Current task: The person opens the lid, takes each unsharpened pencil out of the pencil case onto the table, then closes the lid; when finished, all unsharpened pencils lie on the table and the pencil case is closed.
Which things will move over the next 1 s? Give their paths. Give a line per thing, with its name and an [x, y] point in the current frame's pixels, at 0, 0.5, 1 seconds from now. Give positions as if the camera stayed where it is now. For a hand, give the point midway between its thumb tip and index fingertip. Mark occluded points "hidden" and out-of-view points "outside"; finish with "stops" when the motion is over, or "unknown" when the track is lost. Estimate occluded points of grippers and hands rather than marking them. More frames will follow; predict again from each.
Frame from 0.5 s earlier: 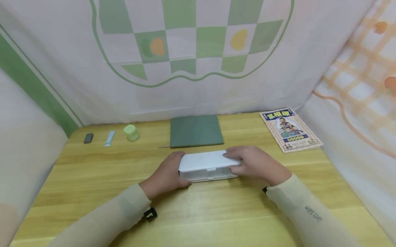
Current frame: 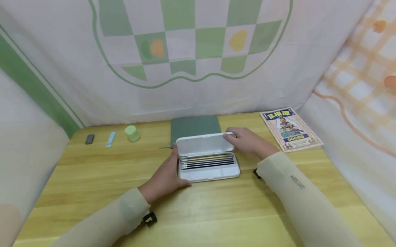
left hand: [193, 161] [198, 169] [198, 170]
right hand: [231, 137] [232, 133] [241, 141]

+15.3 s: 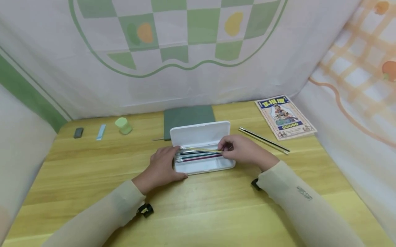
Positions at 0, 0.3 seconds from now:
yellow pencil: [206, 150] [224, 143]
right hand: [230, 152] [248, 147]

